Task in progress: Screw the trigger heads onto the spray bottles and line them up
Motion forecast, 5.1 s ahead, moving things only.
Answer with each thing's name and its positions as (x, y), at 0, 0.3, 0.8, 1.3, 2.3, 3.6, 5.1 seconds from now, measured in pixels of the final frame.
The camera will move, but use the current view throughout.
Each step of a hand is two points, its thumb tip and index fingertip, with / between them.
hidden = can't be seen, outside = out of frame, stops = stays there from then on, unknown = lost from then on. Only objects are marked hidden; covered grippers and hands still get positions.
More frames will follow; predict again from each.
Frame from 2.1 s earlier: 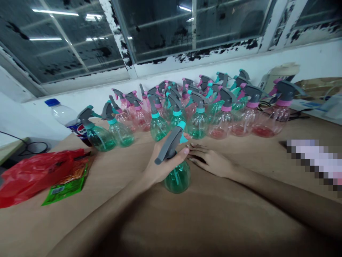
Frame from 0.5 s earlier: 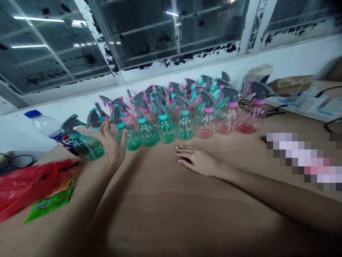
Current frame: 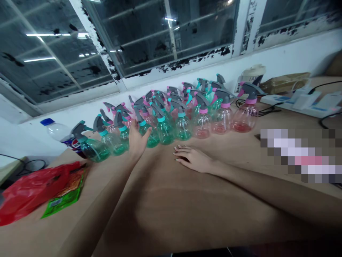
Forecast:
green spray bottle with grey trigger: (148, 131) (146, 135) (156, 170) (172, 175) (174, 170) stops
left hand: (150, 129)/(138, 119) (150, 132)/(138, 123) (160, 176)/(148, 160) (179, 173)/(161, 141) (180, 150)/(181, 145) (182, 152)/(182, 139) (183, 154)/(180, 140)

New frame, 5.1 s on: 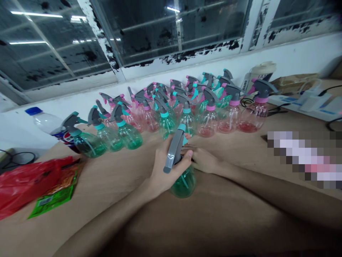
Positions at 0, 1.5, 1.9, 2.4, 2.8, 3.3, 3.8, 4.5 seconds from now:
green spray bottle with grey trigger: (181, 171) (179, 173) (178, 172) (149, 142) (147, 128) (148, 127) stops
green spray bottle with grey trigger: (167, 123) (167, 123) (167, 123) (167, 123) (167, 123) (167, 123) (168, 123) (158, 152)
left hand: (191, 153)/(188, 137) (189, 151)/(188, 149) (185, 151)/(182, 138) (148, 127)/(144, 125) (148, 115)/(145, 115) (149, 115)/(139, 109) (170, 122)/(158, 113) (165, 151)/(154, 144)

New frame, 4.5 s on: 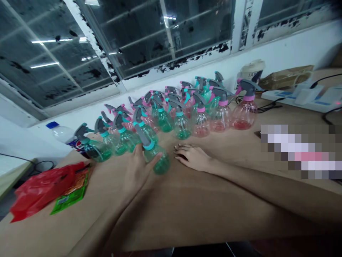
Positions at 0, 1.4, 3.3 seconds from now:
green spray bottle with grey trigger: (154, 153) (171, 170) (171, 173)
left hand: (160, 152)/(151, 147) (175, 150)/(177, 145) (175, 159)/(181, 145)

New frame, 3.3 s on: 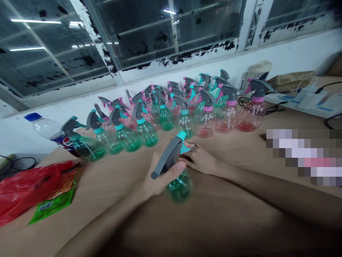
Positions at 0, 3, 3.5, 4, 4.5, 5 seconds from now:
green spray bottle with grey trigger: (177, 177) hidden (179, 172) (177, 169) (175, 166) (162, 133)

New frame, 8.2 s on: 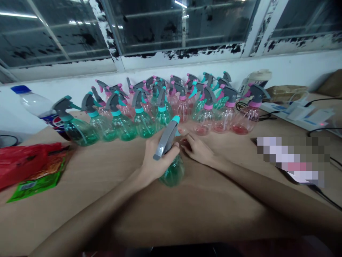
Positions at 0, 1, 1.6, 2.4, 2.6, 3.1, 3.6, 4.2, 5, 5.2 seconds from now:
green spray bottle with grey trigger: (171, 162) (175, 156) (175, 155) stops
left hand: (176, 143)/(179, 139) (183, 141)/(187, 130) (184, 138)/(183, 140) (184, 143)/(187, 131) (185, 144)/(187, 131) (187, 142)/(185, 140) (184, 142)/(186, 130) (184, 141)/(185, 138) (180, 140)/(181, 128) (182, 140)/(183, 130)
right hand: (185, 146)/(181, 143) (185, 145)/(182, 145) (185, 145)/(182, 145) (183, 147)/(178, 146) (182, 148)/(177, 146) (184, 160)/(179, 148) (189, 153)/(185, 145) stops

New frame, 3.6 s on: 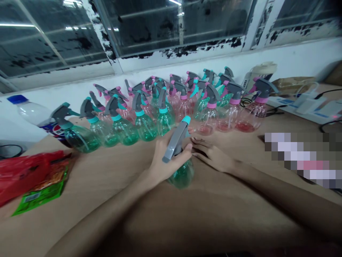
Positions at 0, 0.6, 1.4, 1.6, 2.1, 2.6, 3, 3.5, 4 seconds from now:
green spray bottle with grey trigger: (180, 163) (179, 165) (180, 163) (179, 163) (178, 165) (180, 165) (182, 165) (185, 130) (191, 117)
left hand: (189, 145)/(191, 132) (190, 144)/(190, 141) (185, 143)/(186, 130) (187, 144)/(188, 132) (189, 145)/(189, 141) (193, 148)/(185, 129) (185, 159)/(171, 135) (188, 124)/(178, 120) (193, 112)/(180, 103)
right hand: (194, 154)/(189, 146) (194, 155)/(189, 146) (194, 155)/(189, 146) (194, 155)/(190, 145) (194, 155)/(189, 146) (194, 154)/(189, 145) (193, 154)/(188, 145) (205, 138)/(203, 135) (207, 135)/(210, 128)

